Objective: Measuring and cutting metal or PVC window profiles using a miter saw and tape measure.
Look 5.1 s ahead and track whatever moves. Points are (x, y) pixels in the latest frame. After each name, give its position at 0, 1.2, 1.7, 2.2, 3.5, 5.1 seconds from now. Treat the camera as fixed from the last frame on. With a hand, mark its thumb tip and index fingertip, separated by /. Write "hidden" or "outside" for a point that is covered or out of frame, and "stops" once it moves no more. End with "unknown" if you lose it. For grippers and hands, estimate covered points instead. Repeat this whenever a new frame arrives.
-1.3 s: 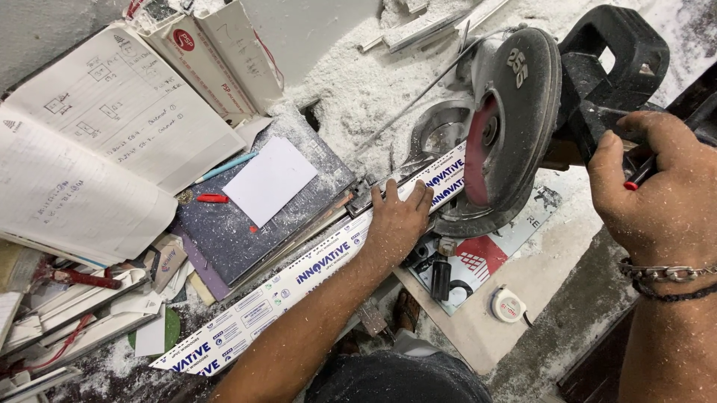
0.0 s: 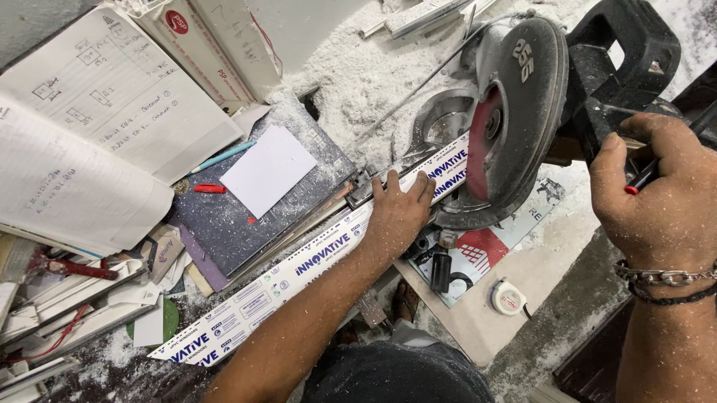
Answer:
white PVC profile with blue lettering: (314, 257) (315, 259) (315, 257) (317, 257) (268, 289) (264, 301)
miter saw head: (566, 106) (558, 110) (544, 127) (540, 132) (483, 188) (483, 188)
white tape measure: (507, 298) (507, 298) (507, 298) (507, 298) (506, 292) (258, 300)
black pen with red tip: (646, 175) (637, 185) (625, 195) (613, 211) (538, 281) (368, 175)
left hand: (423, 210)/(430, 181) (425, 212)/(429, 180) (424, 212)/(429, 180) (423, 211)/(430, 180) (307, 316)/(281, 263) outside
right hand: (619, 144)/(630, 135) (606, 160)/(619, 151) (583, 200)/(593, 190) (569, 213)/(583, 199) (499, 301)/(517, 270) (350, 223)/(364, 214)

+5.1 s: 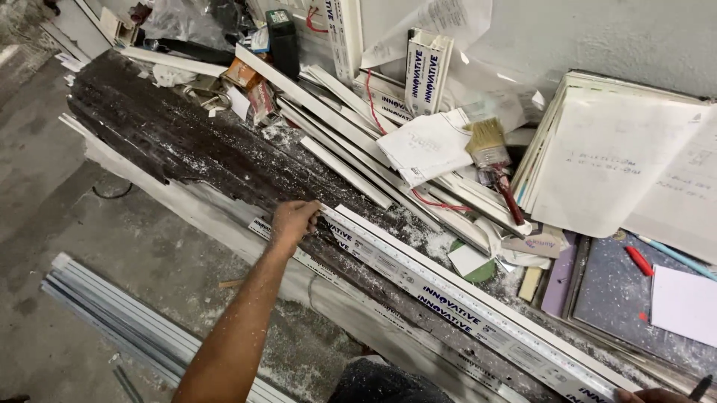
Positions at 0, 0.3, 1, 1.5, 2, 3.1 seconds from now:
white PVC profile with blue lettering: (470, 313) (470, 313) (384, 256) (383, 257) (383, 259) (408, 260)
white tape measure: (493, 317) (493, 319) (468, 317) (466, 310) (463, 309) outside
black pen with red tip: (701, 387) (688, 389) outside outside outside outside
left hand: (317, 206)/(318, 216) (325, 196)/(313, 198) (375, 261)/(387, 248) (378, 260)/(386, 244) (380, 261)/(388, 245) (395, 286)/(409, 243)
right hand: (613, 379)/(628, 391) (610, 389)/outside outside outside outside outside

